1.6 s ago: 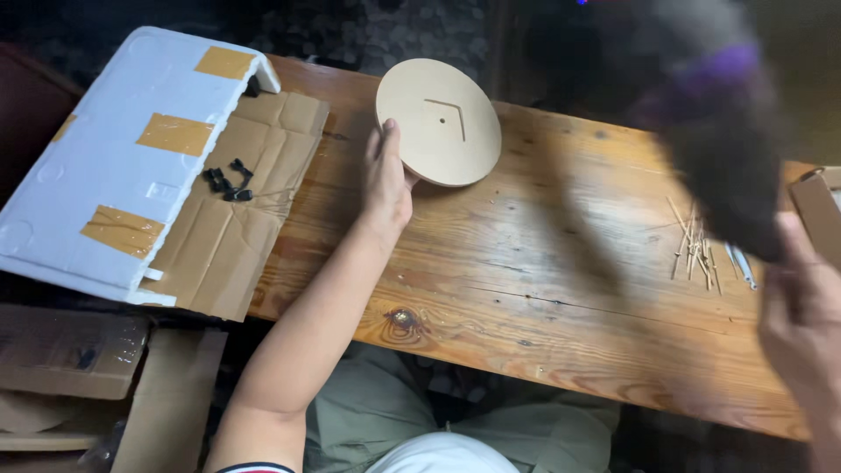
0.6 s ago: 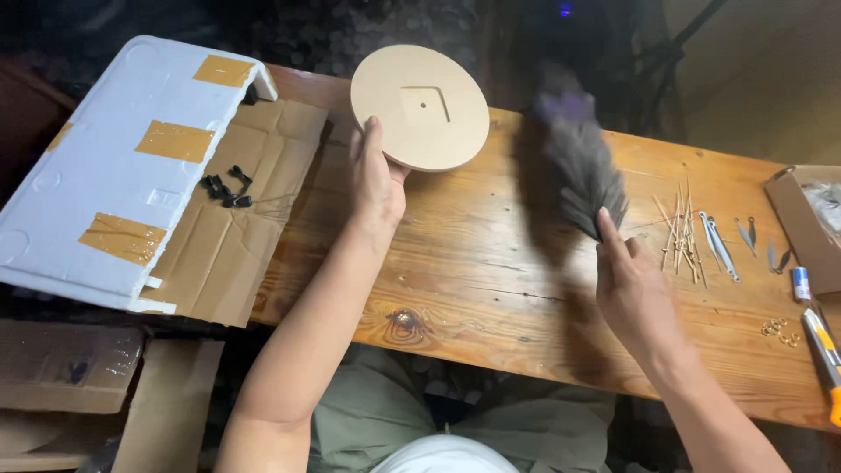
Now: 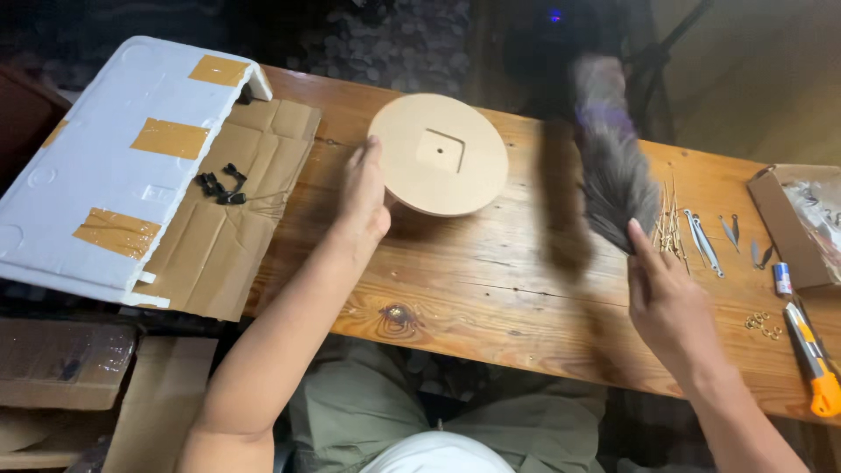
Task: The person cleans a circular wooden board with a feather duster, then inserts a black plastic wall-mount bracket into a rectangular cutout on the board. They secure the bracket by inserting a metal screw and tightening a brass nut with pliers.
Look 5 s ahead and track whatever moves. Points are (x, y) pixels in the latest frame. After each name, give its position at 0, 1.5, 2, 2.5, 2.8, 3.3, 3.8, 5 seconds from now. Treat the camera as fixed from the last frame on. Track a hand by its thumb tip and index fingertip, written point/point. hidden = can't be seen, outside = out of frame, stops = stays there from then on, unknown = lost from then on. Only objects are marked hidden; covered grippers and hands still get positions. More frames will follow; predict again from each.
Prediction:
round wooden board: (438, 154) (440, 135) (408, 103) (409, 97) (405, 95) (420, 103) (419, 93) (428, 80)
feather duster: (612, 160) (560, 132) (585, 160) (553, 175) (523, 203) (534, 195) (568, 178) (532, 216)
left hand: (371, 132)/(386, 131) (375, 119)/(386, 118) (357, 119)/(367, 120) (358, 118)/(368, 103) (351, 117)/(359, 99) (377, 133)/(384, 116) (373, 132)/(379, 110) (385, 136)/(388, 105)
right hand: (630, 268)/(629, 224) (589, 255)/(582, 216) (624, 294)/(619, 250) (617, 314)/(606, 271) (624, 321)/(618, 275) (637, 334)/(629, 285) (661, 326)/(648, 276) (678, 322)/(653, 270)

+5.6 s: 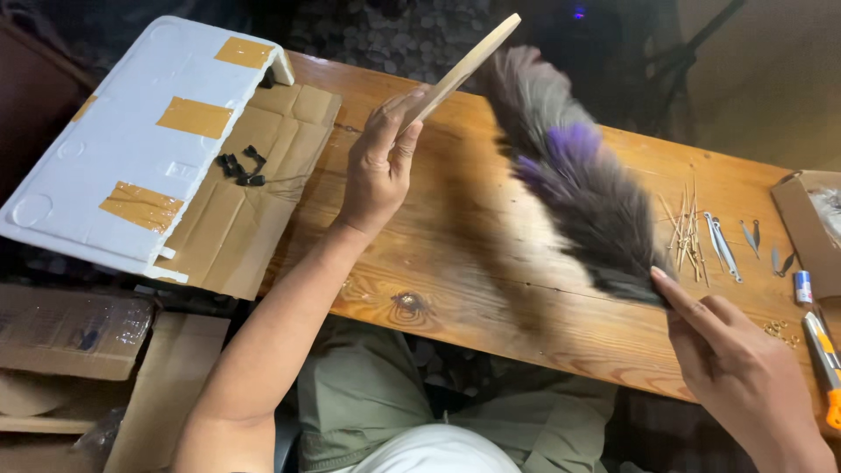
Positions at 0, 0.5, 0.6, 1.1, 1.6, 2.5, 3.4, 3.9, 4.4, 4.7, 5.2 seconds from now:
round wooden board: (460, 72) (467, 74) (469, 72) (466, 73) (485, 159) (472, 199) (458, 173) (447, 166) (470, 155) (467, 149) (500, 125)
feather duster: (578, 184) (549, 205) (558, 197) (542, 212) (646, 154) (540, 202) (535, 198) (492, 202) (477, 205) (557, 154) (565, 230)
left hand: (415, 125)/(425, 93) (420, 126)/(431, 96) (422, 126)/(431, 94) (419, 126)/(426, 95) (456, 182)/(476, 172) (448, 242)/(484, 212) (423, 203)/(420, 176) (401, 186)/(402, 170) (405, 187)/(412, 162) (419, 153)/(423, 128) (414, 146)/(417, 120)
right hand: (678, 327)/(656, 273) (676, 329)/(653, 277) (674, 329)/(652, 276) (674, 331)/(652, 277) (714, 307)/(714, 261) (634, 322)/(616, 272) (610, 328)/(601, 280) (583, 329)/(573, 281) (586, 319)/(577, 272) (646, 311)/(637, 265) (626, 311)/(610, 323)

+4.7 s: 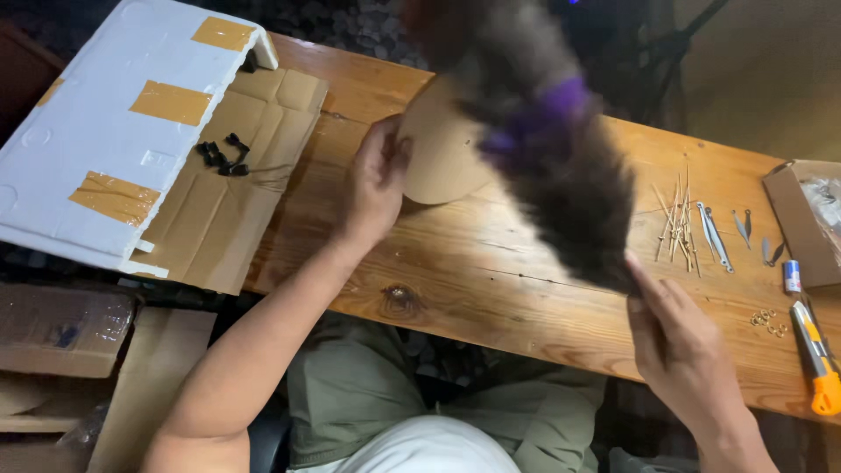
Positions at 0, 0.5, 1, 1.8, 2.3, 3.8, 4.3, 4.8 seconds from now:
round wooden board: (457, 139) (491, 115) (442, 102) (482, 194) (499, 194) (498, 204) (499, 204) (526, 233)
feather duster: (549, 145) (558, 222) (755, 160) hidden hidden hidden hidden hidden
left hand: (407, 144)/(411, 118) (402, 137)/(405, 109) (377, 130)/(378, 100) (416, 174)/(419, 166) (426, 181)/(433, 167) (430, 198)/(440, 180) (433, 204)/(442, 181) (444, 239)/(459, 215)
right hand: (639, 304)/(630, 258) (618, 304)/(602, 316) (781, 312)/(789, 270) unknown

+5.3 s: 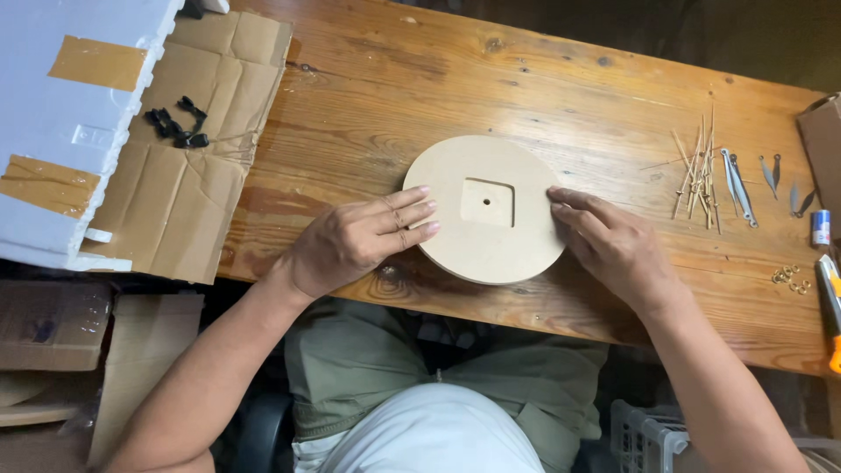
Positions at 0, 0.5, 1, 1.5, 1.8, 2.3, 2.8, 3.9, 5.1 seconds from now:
white foam box with tape: (63, 112) (63, 112) (63, 112) (63, 112) (63, 112) outside outside outside outside
left hand: (410, 232)/(435, 233) (410, 247)/(431, 236) (422, 256)/(433, 234) (426, 257)/(433, 235) (361, 215)/(370, 198) (97, 188)/(110, 174) outside/(16, 160) (4, 190)/(33, 163) (13, 199)/(53, 175)
right hand: (569, 222)/(551, 210) (565, 247)/(546, 216) (559, 252)/(540, 219) (536, 233)/(543, 217) (494, 189)/(501, 181) (214, 181)/(211, 163) (147, 173)/(160, 165) (148, 167)/(157, 170) (150, 167)/(170, 169)

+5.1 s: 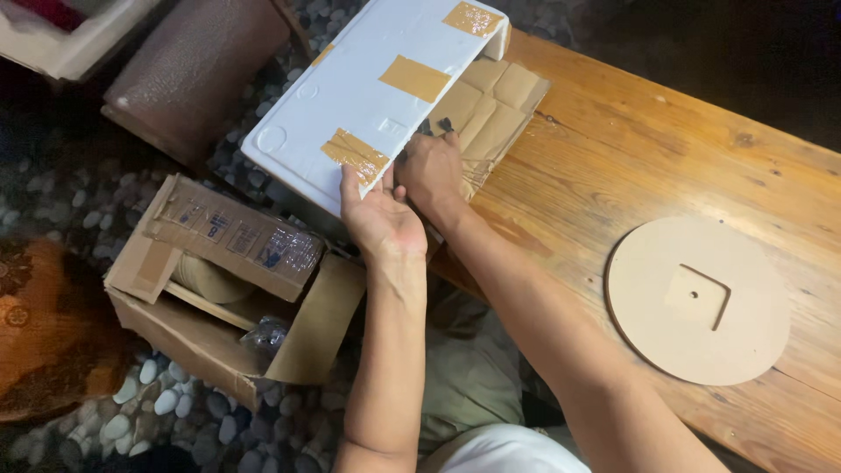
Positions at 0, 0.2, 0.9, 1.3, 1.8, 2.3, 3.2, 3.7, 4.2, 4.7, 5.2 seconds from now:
black square plastic clock mechanism: hidden hidden hidden (415, 151) (435, 158) (579, 194) (740, 240) (757, 235) (766, 240) (758, 256) (733, 262)
left hand: (341, 162)/(354, 151) (339, 163)/(357, 152) (340, 164)/(361, 147) (347, 162)/(366, 147) (356, 161)/(375, 149) (398, 177)/(397, 168) (736, 210)/(718, 221) (738, 231)/(737, 214) (751, 278)/(775, 186) (742, 262)/(779, 215) (742, 227)/(737, 234)
right hand: (395, 160)/(407, 166) (390, 160)/(406, 163) (387, 157)/(403, 140) (399, 162)/(416, 149) (431, 183)/(448, 165) (584, 223)/(580, 224) (782, 249)/(753, 239) (791, 256)/(786, 240) (775, 268)/(816, 213) (786, 255)/(786, 236) (775, 261)/(763, 239)

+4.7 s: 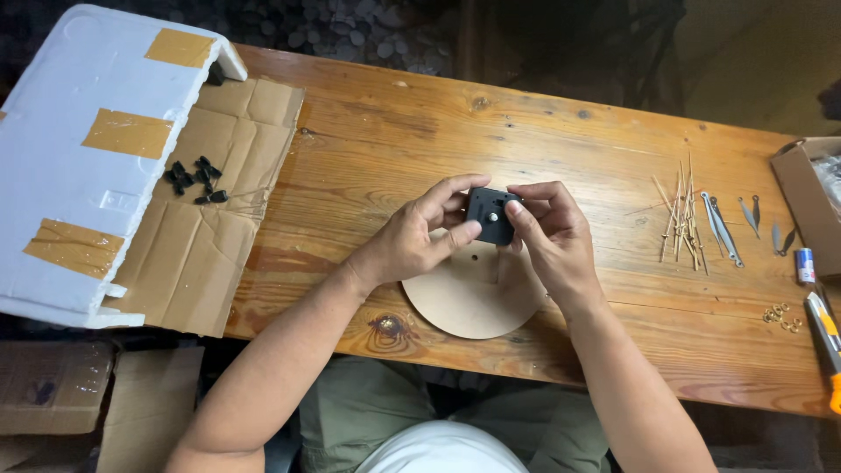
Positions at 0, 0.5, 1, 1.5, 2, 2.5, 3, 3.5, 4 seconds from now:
round wooden board: (474, 267) (474, 267) (474, 267) (479, 256) (484, 231) (478, 216) (473, 218) stops
black square plastic clock mechanism: (491, 215) (477, 227) (504, 212) (528, 214) (547, 203) (547, 227) (505, 239) (472, 225) (474, 226)
left hand: (474, 228)/(487, 177) (466, 196)/(471, 201) (435, 187)/(421, 196) (448, 205)/(431, 197) (451, 185)/(449, 166) (439, 171)/(441, 155) stops
right hand: (514, 206)/(511, 189) (504, 216)/(493, 198) (531, 205)/(525, 194) (558, 215)/(552, 206) (577, 218)/(583, 200) (579, 225)/(579, 208) (509, 213)/(519, 198) (477, 225)/(464, 205) (463, 240)/(463, 204)

